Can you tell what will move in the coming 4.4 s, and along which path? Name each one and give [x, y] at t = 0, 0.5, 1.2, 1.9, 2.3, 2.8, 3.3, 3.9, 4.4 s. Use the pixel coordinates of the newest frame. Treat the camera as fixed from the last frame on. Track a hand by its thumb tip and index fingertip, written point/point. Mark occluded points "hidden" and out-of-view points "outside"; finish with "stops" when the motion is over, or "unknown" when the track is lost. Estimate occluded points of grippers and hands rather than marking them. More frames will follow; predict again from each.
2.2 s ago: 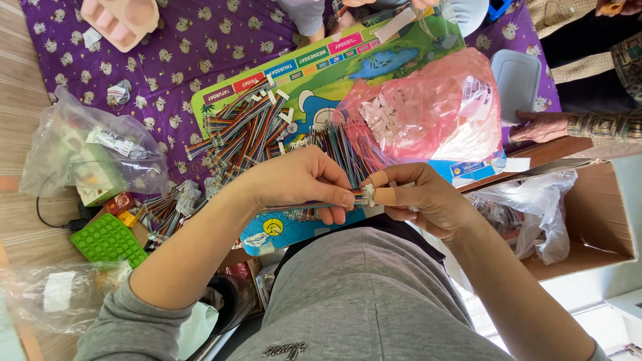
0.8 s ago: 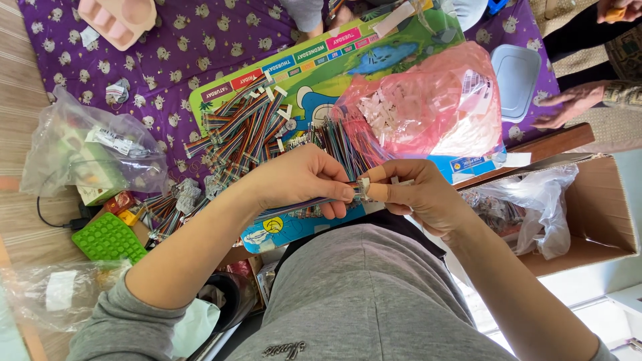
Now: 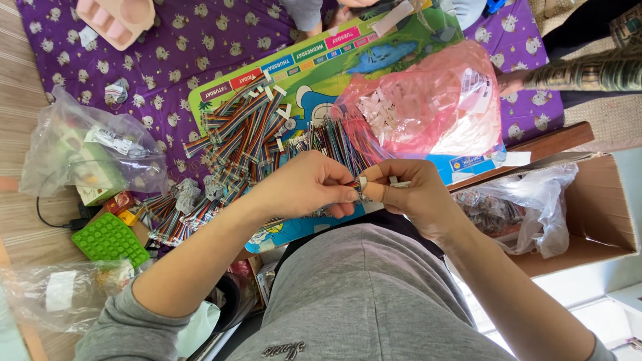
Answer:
handful of white connectors: [397, 183] [402, 191] [410, 203] [412, 200] [411, 197] [410, 199] [411, 199] [408, 198] [405, 184]
left hand: [355, 195]/[357, 205] [349, 190]/[357, 200] [343, 179]/[354, 187] [347, 176]/[356, 188] [350, 173]/[353, 186] [350, 180]/[351, 195] [345, 174]/[351, 190] [354, 182]/[361, 194] [350, 183]/[355, 195]
right hand: [364, 190]/[365, 180] [363, 192]/[365, 181] [372, 193]/[371, 185] stops

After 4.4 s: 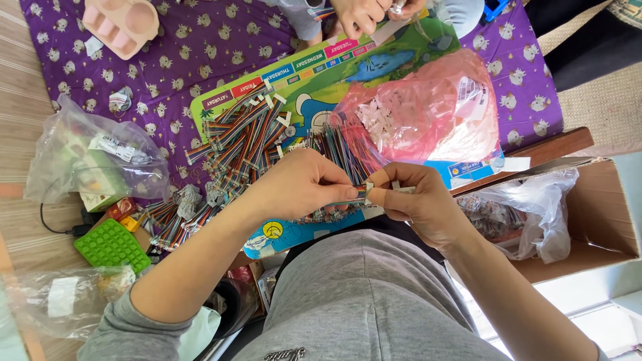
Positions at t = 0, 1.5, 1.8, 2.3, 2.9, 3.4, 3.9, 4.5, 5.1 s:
rainbow ribbon cable: [311, 206] [306, 201] [299, 196] [295, 189] [281, 117] stops
rainbow ribbon cable: hidden hidden hidden hidden hidden [329, 172] [323, 148] [309, 135] [317, 128]
white plastic connector: [368, 193] [356, 188] [348, 179] [340, 170] [318, 107] stops
handful of white connectors: [403, 191] [386, 185] [381, 175] [372, 171] hidden hidden hidden hidden hidden
left hand: [348, 190]/[353, 202] [345, 194]/[347, 210] [339, 188]/[336, 204] [335, 176]/[334, 196] [344, 191]/[325, 195] [330, 188]/[327, 194] [352, 177]/[356, 170] [347, 159]/[353, 152] [350, 151]/[356, 150]
right hand: [372, 198]/[374, 189] [355, 194]/[355, 190] [354, 184]/[356, 176] [342, 174]/[345, 171] [369, 178]/[369, 185] [344, 194]/[341, 205] [347, 186]/[344, 190] [349, 175]/[352, 181] [349, 171]/[349, 177]

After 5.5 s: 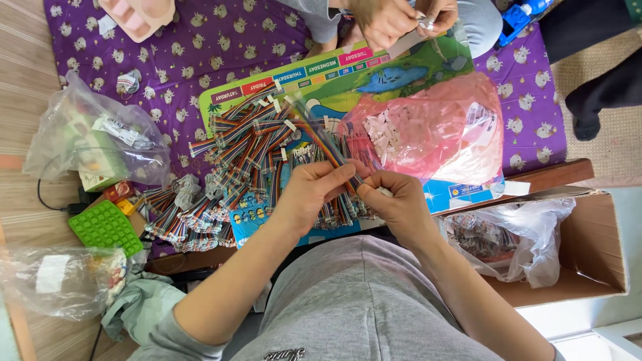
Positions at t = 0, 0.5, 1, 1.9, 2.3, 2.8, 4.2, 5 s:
rainbow ribbon cable: [326, 148] [346, 185] [347, 206] [335, 198] [332, 216] [330, 215] [326, 212] [324, 210]
white plastic connector: hidden hidden hidden hidden hidden [373, 184] [385, 194] [383, 196]
handful of white connectors: hidden hidden hidden [400, 193] [394, 200] [406, 212] [419, 212] [409, 216]
left hand: [354, 167]/[359, 165] [348, 143]/[359, 148] [379, 182]/[379, 186] [366, 177]/[370, 176] [368, 200]/[371, 199] [368, 201]/[371, 200] [373, 212]/[373, 213] [370, 212]/[366, 212]
right hand: [354, 189]/[356, 195] [365, 206]/[361, 210] [393, 151]/[376, 174] [404, 178]/[374, 151] [390, 180]/[366, 158] [384, 179]/[366, 169] [395, 195]/[389, 189] [392, 195]/[384, 193]

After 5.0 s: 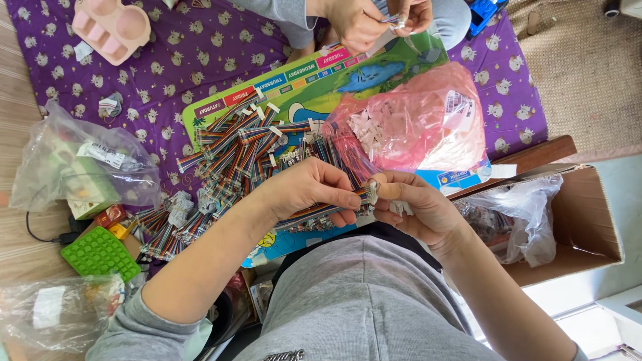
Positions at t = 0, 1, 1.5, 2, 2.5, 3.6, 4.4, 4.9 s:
white plastic connector: [372, 191] [374, 187] [371, 192] [367, 192] [368, 191] [368, 203] [364, 206] [373, 202]
left hand: [360, 207]/[357, 208] [361, 205]/[358, 207] [357, 207]/[356, 208] [355, 205]/[354, 205] [356, 200]/[356, 203] [357, 211]/[359, 218] [349, 209]/[353, 222] [349, 191]/[355, 202]
right hand: [381, 189]/[373, 188] [380, 196]/[374, 180] [381, 197]/[376, 188] [374, 197]/[371, 188] [374, 196]/[372, 190] [371, 208]/[372, 204] [364, 210]/[367, 201] [375, 207]/[375, 201]

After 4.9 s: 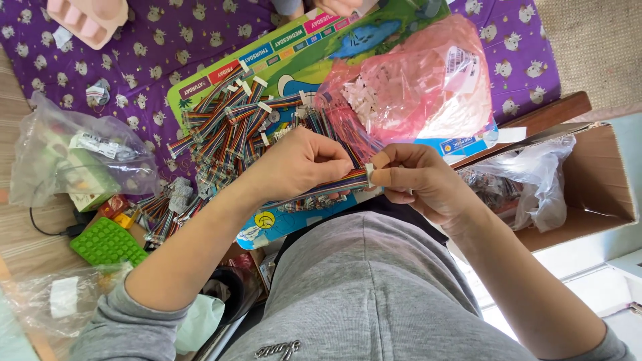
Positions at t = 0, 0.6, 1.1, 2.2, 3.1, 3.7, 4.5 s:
rainbow ribbon cable: [316, 188] [310, 188] [310, 176] [245, 114] stops
rainbow ribbon cable: hidden hidden hidden [333, 157] [325, 138] [339, 185] [343, 191]
white plastic connector: [369, 174] [363, 179] [362, 167] [260, 84] stops
left hand: [343, 164]/[350, 175] [346, 179]/[351, 193] [348, 169]/[340, 181] [327, 165]/[322, 175] [335, 134]/[345, 130] [362, 157]/[366, 154] [373, 160]/[373, 164]
right hand: [372, 179]/[371, 173] [361, 182]/[367, 175] [363, 171]/[366, 165] [342, 196]/[348, 201] [347, 185]/[350, 190] [366, 126]/[353, 149] [366, 130]/[357, 151]

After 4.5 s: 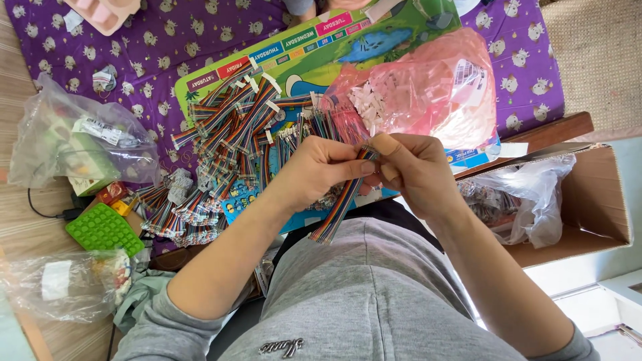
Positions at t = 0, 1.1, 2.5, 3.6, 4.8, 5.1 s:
rainbow ribbon cable: [346, 196] [318, 193] [299, 201] stops
white plastic connector: hidden [365, 157] [363, 186] [363, 178] [357, 185] [358, 187]
handful of white connectors: hidden [385, 179] [396, 201] [399, 199] [393, 204] [394, 204]
left hand: [378, 167]/[377, 171] [353, 173]/[359, 173] [348, 198]/[352, 200] [346, 191]/[350, 197] [343, 197]/[350, 201] [344, 201]/[352, 203]
right hand: [373, 137]/[363, 157] [375, 157]/[363, 149] [371, 185]/[361, 176] [371, 180]/[362, 171] [363, 190]/[356, 180] [364, 192]/[360, 181]

